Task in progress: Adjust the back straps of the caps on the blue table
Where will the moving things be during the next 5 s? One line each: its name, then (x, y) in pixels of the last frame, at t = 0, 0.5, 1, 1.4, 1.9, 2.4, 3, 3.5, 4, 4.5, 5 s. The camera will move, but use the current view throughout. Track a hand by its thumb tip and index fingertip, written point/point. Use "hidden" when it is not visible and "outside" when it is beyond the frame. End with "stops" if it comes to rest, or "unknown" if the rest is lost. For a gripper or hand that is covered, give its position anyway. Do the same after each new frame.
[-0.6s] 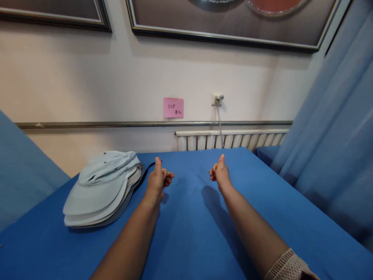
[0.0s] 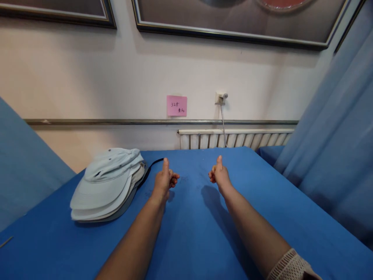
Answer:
pale blue-white cap with brass buckle: (107, 176) (107, 176) (107, 176) (116, 169) (165, 148) (202, 194) (204, 164) (195, 175) (187, 193) (187, 193) (183, 190)
left hand: (167, 158)/(169, 179) (176, 170)/(173, 188) (141, 183)/(136, 179) (117, 161)/(113, 165) (146, 145)/(149, 151) (189, 179)/(196, 185) (188, 182)/(191, 176) (176, 177)/(179, 169) (163, 197)/(166, 186) (199, 240)/(203, 235) (189, 222)/(192, 220)
right hand: (220, 156)/(213, 173) (204, 175)/(204, 195) (201, 214)/(198, 213) (203, 205)/(202, 205) (212, 188)/(206, 189) (214, 185)/(213, 184) (218, 187)/(220, 175) (209, 197)/(203, 193) (207, 200)/(204, 199) (207, 211)/(201, 214) (206, 216)/(202, 210)

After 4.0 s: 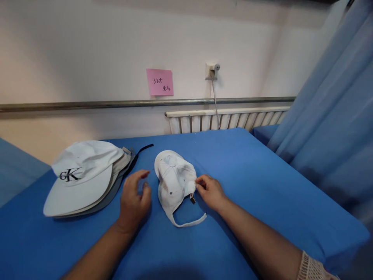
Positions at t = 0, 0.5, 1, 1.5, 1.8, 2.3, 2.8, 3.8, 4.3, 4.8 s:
pale blue-white cap with brass buckle: (175, 180) (174, 181) (170, 178) (169, 178) (170, 179) (168, 175) (167, 175) (165, 180) (162, 182) (163, 183)
left hand: (147, 187)/(150, 175) (188, 225)/(192, 220) (178, 209)/(181, 206) (178, 208)/(182, 206) (181, 212)/(186, 208) (181, 207)/(185, 191) (183, 211)/(187, 192) (178, 206)/(181, 205) (179, 207)/(182, 205) (178, 208)/(180, 208)
right hand: (197, 185)/(194, 184) (197, 195)/(190, 200) (196, 200)/(191, 195) (192, 202)/(193, 197) (193, 200)/(194, 197) (191, 197)/(194, 193) (189, 193)/(194, 189) (192, 190)/(193, 190) (189, 193)/(190, 194) (189, 195)/(190, 196)

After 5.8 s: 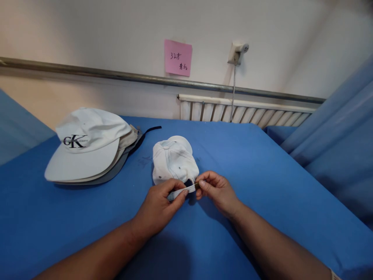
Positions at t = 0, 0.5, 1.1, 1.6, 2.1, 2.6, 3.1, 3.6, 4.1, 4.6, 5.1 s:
left hand: (185, 191)/(187, 194) (187, 194)/(189, 198) (187, 194)/(187, 200) (187, 193)/(190, 194) (188, 192)/(190, 196) (185, 193)/(186, 197) (186, 194)/(188, 198) (184, 193)/(186, 197) (187, 194)/(189, 191) (189, 197)/(195, 186) (189, 197)/(189, 192)

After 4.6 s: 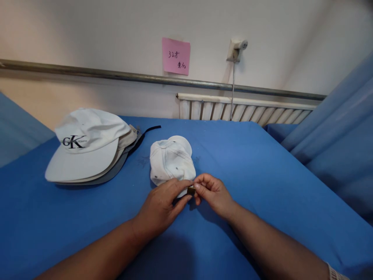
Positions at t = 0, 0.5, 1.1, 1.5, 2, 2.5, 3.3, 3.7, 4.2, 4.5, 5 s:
pale blue-white cap with brass buckle: (172, 161) (171, 161) (170, 156) (169, 155) (176, 157) (179, 159) (179, 163) stops
left hand: (188, 196)/(194, 186) (189, 197)/(189, 191) (182, 188)/(183, 182) (173, 177)/(174, 171) (181, 183)/(181, 178) (184, 188)/(184, 181) (189, 195)/(189, 190) (185, 193)/(189, 184) (184, 192)/(189, 181) (183, 193)/(188, 184) (183, 195)/(191, 182)
right hand: (194, 184)/(194, 189) (196, 186)/(197, 190) (205, 175)/(205, 181) (202, 174)/(199, 180) (201, 177)/(199, 164) (201, 178)/(208, 166) (203, 177)/(206, 188) (202, 175)/(204, 180) (194, 191)/(192, 174) (198, 189)/(191, 180) (198, 191)/(191, 183)

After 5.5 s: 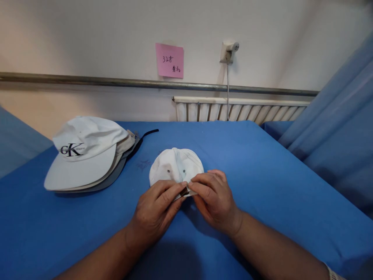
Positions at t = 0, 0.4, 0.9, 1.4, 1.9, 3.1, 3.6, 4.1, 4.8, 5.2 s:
pale blue-white cap with brass buckle: (176, 169) (177, 169) (177, 170) (178, 171) (177, 174) (173, 178) (175, 156) (177, 158) stops
left hand: (181, 198)/(189, 184) (181, 197)/(190, 184) (179, 196)/(187, 184) (182, 200)/(192, 189) (182, 204)/(190, 196) (180, 210)/(185, 212) (182, 169)/(182, 166) (183, 172)/(183, 169) (186, 176)/(184, 175) (186, 174)/(182, 172)
right hand: (197, 192)/(188, 188) (196, 193)/(190, 188) (193, 198)/(190, 190) (197, 193)/(192, 192) (190, 211)/(188, 194) (195, 195)/(188, 198) (202, 173)/(192, 166) (186, 185)/(187, 175) (192, 182)/(192, 181) (193, 182)/(192, 180)

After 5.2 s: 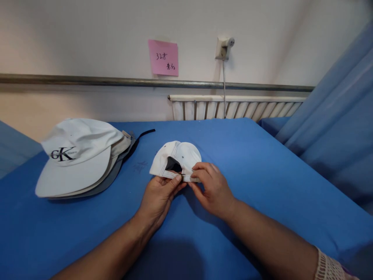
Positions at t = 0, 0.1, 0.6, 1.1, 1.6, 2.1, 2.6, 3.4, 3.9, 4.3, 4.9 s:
pale blue-white cap with brass buckle: (175, 160) (175, 160) (177, 161) (177, 161) (175, 161) (172, 160) (172, 158) (193, 149) (184, 163) (180, 162) (181, 164)
left hand: (184, 175)/(180, 173) (184, 175)/(179, 174) (187, 179)/(184, 173) (189, 180)/(188, 179) (187, 180)/(185, 182) (179, 174)/(179, 170) (176, 174)/(176, 169) (188, 181)/(186, 193) (195, 194)/(197, 180) (184, 181)/(187, 174) (187, 186)/(190, 175)
right hand: (192, 183)/(190, 180) (191, 183)/(191, 180) (193, 183)/(191, 182) (193, 184)/(191, 182) (191, 185)/(191, 184) (191, 190)/(190, 189) (189, 180)/(187, 172) (213, 157)/(218, 163) (199, 171)/(198, 174) (192, 175)/(197, 176) (195, 172)/(193, 173)

